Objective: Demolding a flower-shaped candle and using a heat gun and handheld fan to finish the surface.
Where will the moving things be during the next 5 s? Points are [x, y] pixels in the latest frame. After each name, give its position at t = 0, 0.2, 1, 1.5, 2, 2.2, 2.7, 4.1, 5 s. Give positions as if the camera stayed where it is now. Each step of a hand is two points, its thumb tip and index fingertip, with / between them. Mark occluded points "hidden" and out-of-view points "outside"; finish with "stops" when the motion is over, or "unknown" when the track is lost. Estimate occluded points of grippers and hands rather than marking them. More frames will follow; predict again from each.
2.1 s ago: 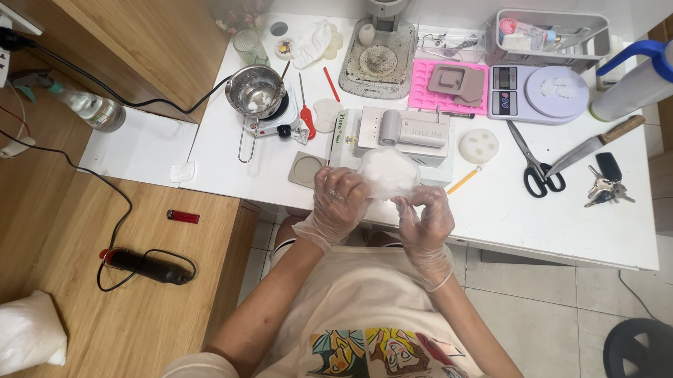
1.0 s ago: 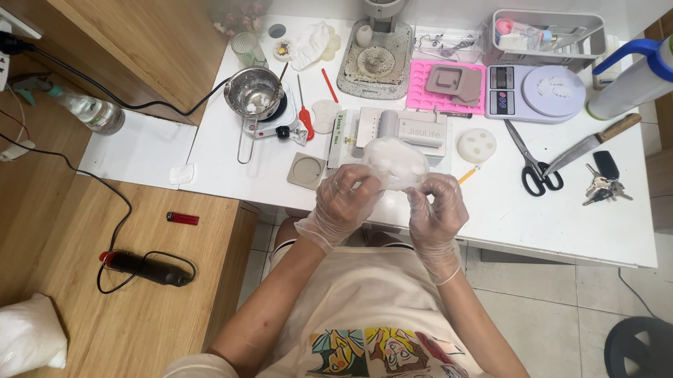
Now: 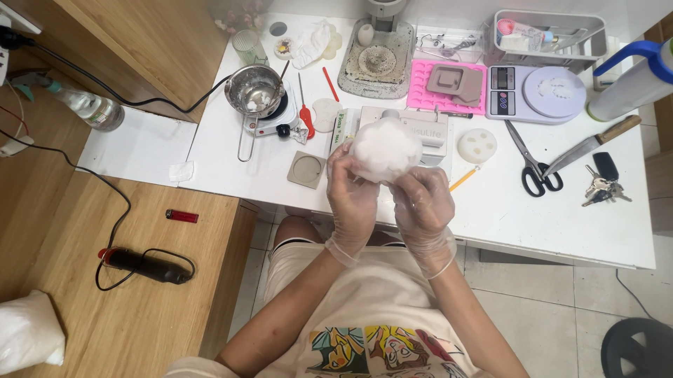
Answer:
translucent silicone flower mold: [385, 153] [388, 153] [371, 187] [376, 205] [377, 206] [379, 203] [380, 203] [368, 196] [368, 194]
white flower-shaped candle: [385, 148] [388, 147] [370, 189] [375, 207] [377, 207] [379, 204] [380, 203] [366, 196] [366, 194]
left hand: [384, 174]/[364, 161] [384, 183]/[361, 161] [371, 172]/[368, 157] [377, 176]/[378, 181] [372, 173]/[376, 179] [372, 172]/[376, 180] [371, 171]/[374, 178] [359, 177]/[371, 178] [354, 173]/[367, 173]
right hand: [392, 183]/[400, 176] [392, 180]/[403, 175] [382, 182]/[415, 149] [385, 189]/[386, 193] [397, 183]/[392, 188] [400, 182]/[395, 187] [403, 181]/[398, 185] [391, 185]/[385, 193] [392, 180]/[396, 190]

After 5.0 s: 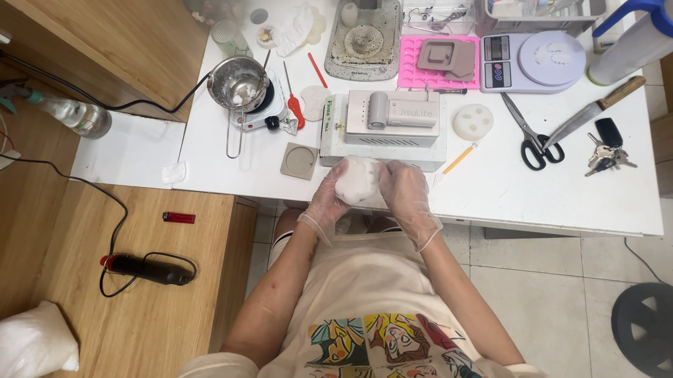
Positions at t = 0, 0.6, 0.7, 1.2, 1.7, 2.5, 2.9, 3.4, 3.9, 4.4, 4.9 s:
left hand: [343, 161]/[357, 160] [353, 161]/[370, 176] [353, 161]/[369, 177] [343, 163]/[366, 177] [336, 158]/[359, 164] [325, 149]/[347, 158] [323, 151]/[342, 160] [321, 153]/[341, 161] [322, 155]/[341, 160] [326, 158]/[339, 161] [326, 157]/[343, 165]
right hand: [381, 165]/[385, 176] [391, 173]/[385, 184] [391, 170]/[387, 181] [382, 152]/[380, 163] [383, 156]/[386, 155] [381, 164]/[375, 157] [380, 172]/[371, 159] [376, 177]/[365, 166] [377, 173]/[368, 160] [373, 172]/[367, 157] [376, 183]/[367, 162]

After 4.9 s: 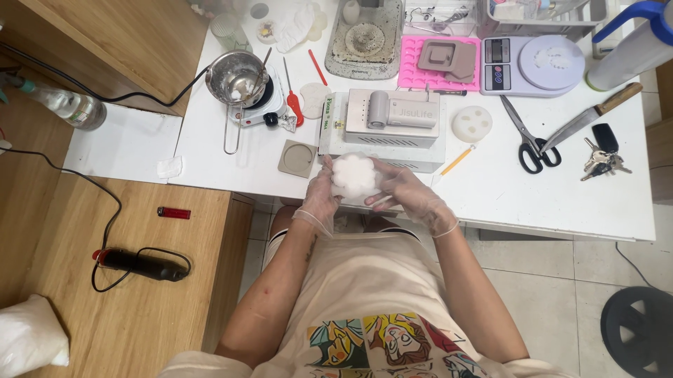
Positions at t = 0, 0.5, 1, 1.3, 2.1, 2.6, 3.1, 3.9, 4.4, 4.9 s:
translucent silicone flower mold: [354, 178] [357, 179] [359, 180] [358, 184] [358, 183] [359, 182] [353, 181] [356, 179] [351, 172] [314, 169]
white flower-shaped candle: [354, 176] [356, 177] [358, 178] [357, 183] [357, 181] [358, 180] [356, 179] [369, 178] [382, 182] [375, 175]
left hand: [326, 155]/[343, 163] [328, 158]/[347, 164] [331, 159]/[347, 167] [334, 159]/[351, 165] [331, 159]/[347, 166] [330, 158]/[347, 165] [329, 153]/[339, 180] [348, 149]/[343, 171] [343, 140]/[337, 169] [286, 139]/[300, 151]
right hand: [377, 183]/[368, 162] [379, 198]/[372, 155] [377, 201]/[371, 155] [383, 195]/[368, 152] [390, 191]/[381, 168] [384, 186]/[386, 169] [366, 197]/[362, 170] [372, 177]/[367, 163] [399, 172]/[377, 161] [398, 160]/[364, 153]

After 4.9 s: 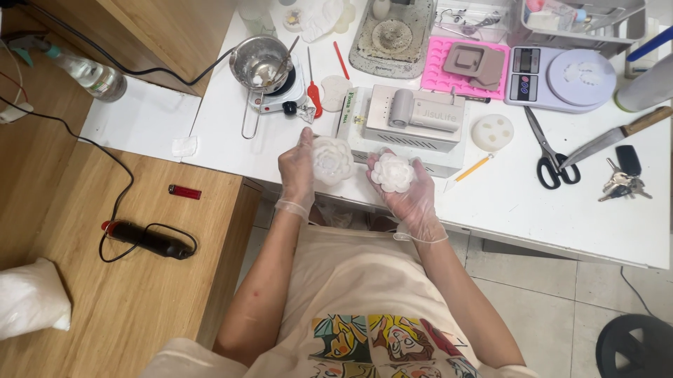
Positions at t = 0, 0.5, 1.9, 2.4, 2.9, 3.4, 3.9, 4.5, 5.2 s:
translucent silicone flower mold: [332, 162] [325, 162] [280, 163] [280, 165] [282, 158] [271, 161] [257, 165] stops
white flower-shaped candle: [392, 173] [381, 163] [418, 159] [480, 164] [559, 166] [574, 183] [489, 112] outside hidden
left hand: [308, 128]/[320, 142] [309, 143]/[316, 144] [280, 170]/[271, 161] [280, 172]/[268, 166] [288, 167]/[266, 165] [313, 136]/[306, 121] [446, 197]/[468, 7] unknown
right hand: [417, 160]/[384, 150] [404, 152]/[369, 148] [461, 137]/[417, 117] [584, 140]/[497, 91] outside/[526, 83] outside/[543, 85] [633, 87]/[536, 13] unknown

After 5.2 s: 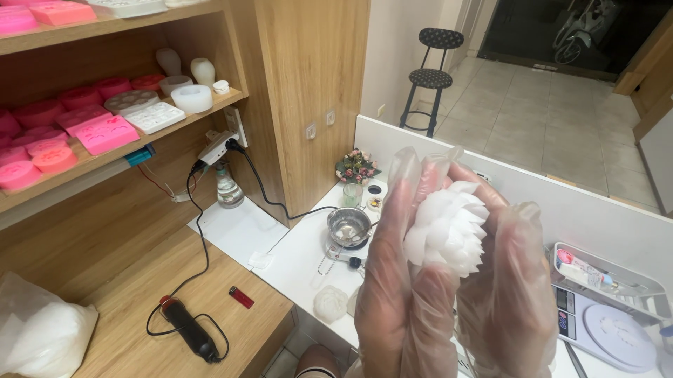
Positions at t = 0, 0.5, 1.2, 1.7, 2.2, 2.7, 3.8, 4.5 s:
translucent silicone flower mold: [330, 303] [330, 303] [330, 303] [330, 303] [330, 303] [330, 303] [410, 292] [478, 296]
white flower-shaped candle: [447, 231] [443, 240] [457, 254] [454, 258] [437, 269] [436, 363] outside hidden
left hand: [434, 272]/[396, 182] [407, 242]/[406, 170] [413, 254]/[422, 179] [429, 265]/[420, 179] [403, 249]/[427, 216] [434, 337]/[440, 332] [398, 295]/[383, 296] [467, 299]/[436, 300]
right hand: [525, 211]/[460, 180] [522, 225]/[476, 222] [539, 233]/[490, 196] [526, 239]/[482, 197] [487, 278]/[469, 247] [452, 359]/[439, 350] [462, 373]/[448, 363] [467, 364]/[458, 357]

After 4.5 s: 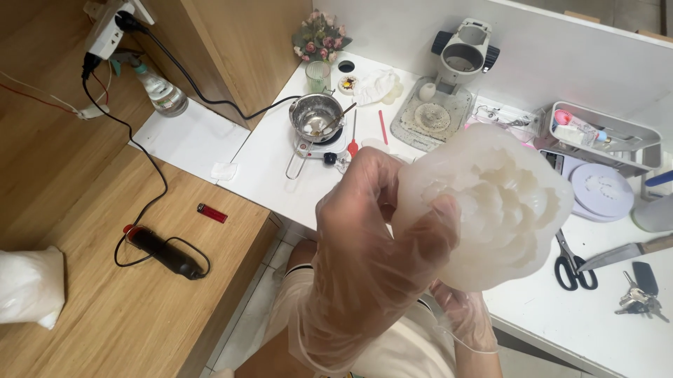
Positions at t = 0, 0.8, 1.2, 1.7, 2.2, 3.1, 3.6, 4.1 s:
translucent silicone flower mold: [484, 208] [492, 221] [486, 215] [482, 207] [508, 227] [506, 238] stops
left hand: [459, 203]/[413, 204] [459, 211]/[421, 205] [462, 214]/[420, 207] [447, 201]/[419, 198] [493, 228]/[446, 217] [498, 249]/[476, 185] [472, 237]/[471, 185] [484, 244]/[478, 191]
right hand: [444, 239]/[435, 233] [438, 237]/[432, 231] [436, 228]/[430, 222] [489, 251]/[471, 234] [515, 218]/[494, 199] [535, 220]/[515, 194] [543, 228]/[519, 201] [549, 225]/[519, 197]

